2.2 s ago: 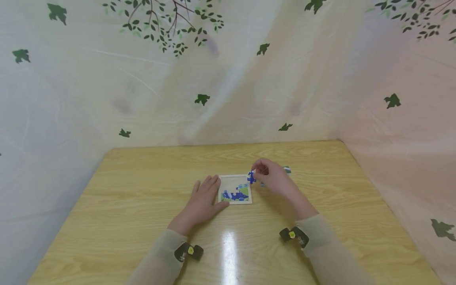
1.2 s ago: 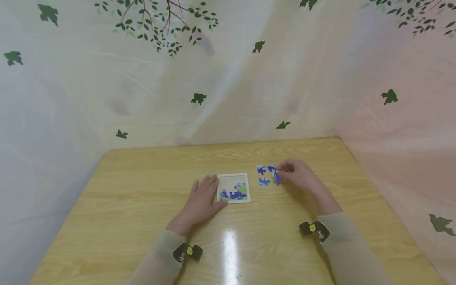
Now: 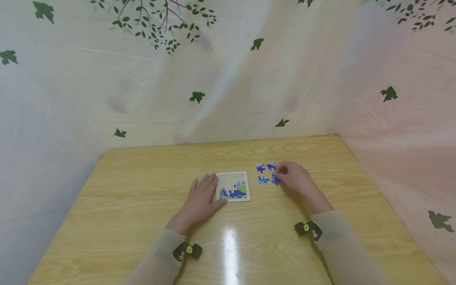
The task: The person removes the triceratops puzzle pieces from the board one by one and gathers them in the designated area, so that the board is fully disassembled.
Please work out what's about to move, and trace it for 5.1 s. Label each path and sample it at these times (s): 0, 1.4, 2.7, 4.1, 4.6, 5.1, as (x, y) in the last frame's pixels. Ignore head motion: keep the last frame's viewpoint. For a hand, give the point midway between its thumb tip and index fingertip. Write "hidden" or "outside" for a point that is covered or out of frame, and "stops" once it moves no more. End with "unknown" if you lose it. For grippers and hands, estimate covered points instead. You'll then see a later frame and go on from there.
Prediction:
right hand: (276, 174) (277, 172) (240, 184) (241, 187) (241, 184) (245, 178)

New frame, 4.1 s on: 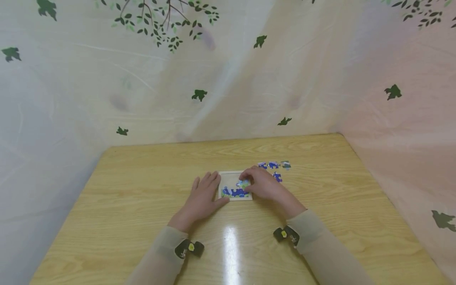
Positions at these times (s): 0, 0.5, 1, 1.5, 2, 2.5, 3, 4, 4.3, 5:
light green and pale blue puzzle piece: (243, 184) (243, 183) (245, 178) (264, 171) (281, 169) (288, 173) (288, 176) stops
right hand: (243, 185) (243, 183) (247, 176) (267, 168) (284, 166) (291, 170) (291, 173) (290, 174) (291, 170) (262, 167)

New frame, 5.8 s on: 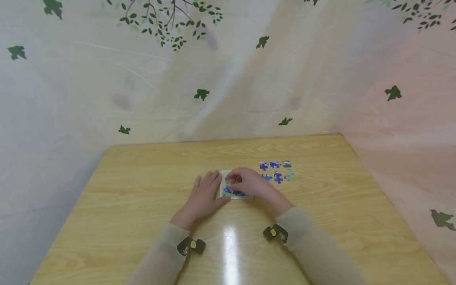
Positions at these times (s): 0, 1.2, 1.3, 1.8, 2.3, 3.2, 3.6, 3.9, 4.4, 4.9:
blue and green corner puzzle piece: (227, 190) (227, 190) (227, 190) (228, 187) (236, 176) (265, 180) (268, 188) stops
right hand: (228, 183) (229, 188) (229, 187) (229, 183) (239, 173) (266, 175) (269, 184) (268, 186) stops

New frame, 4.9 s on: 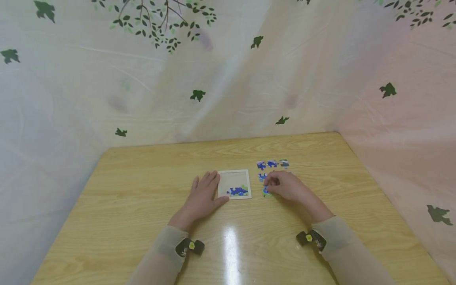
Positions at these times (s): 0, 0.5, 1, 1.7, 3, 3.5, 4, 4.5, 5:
dark blue and white edge puzzle piece: (234, 192) (234, 192) (234, 192) (232, 192) (232, 192) (234, 184) (254, 175) (273, 175) (278, 184)
right hand: (266, 187) (264, 180) (243, 181) (234, 189) (235, 192) (236, 182) (257, 173) (275, 174) (281, 181)

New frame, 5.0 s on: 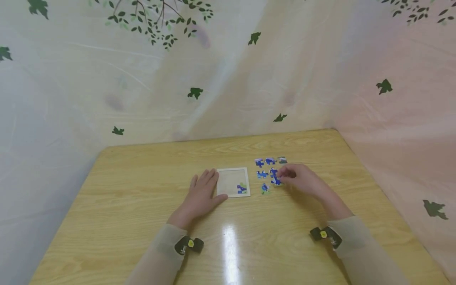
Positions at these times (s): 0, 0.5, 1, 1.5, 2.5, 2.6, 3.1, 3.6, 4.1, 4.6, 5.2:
right hand: (279, 178) (279, 184) (278, 185) (279, 186) (260, 175) (256, 175) (244, 182) (242, 186) (242, 188) (242, 188) (243, 183)

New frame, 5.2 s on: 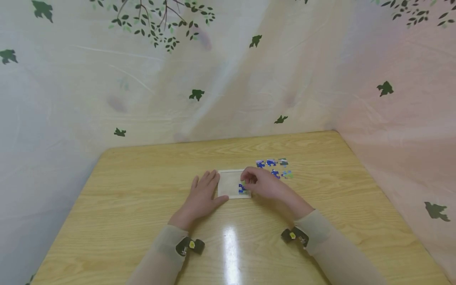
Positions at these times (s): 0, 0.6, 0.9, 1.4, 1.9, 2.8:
blue, white and green corner puzzle piece: (243, 188) (260, 181) (270, 179) (286, 179) (293, 184) (293, 187)
right hand: (244, 184) (261, 176) (270, 174) (285, 173) (292, 178) (291, 183)

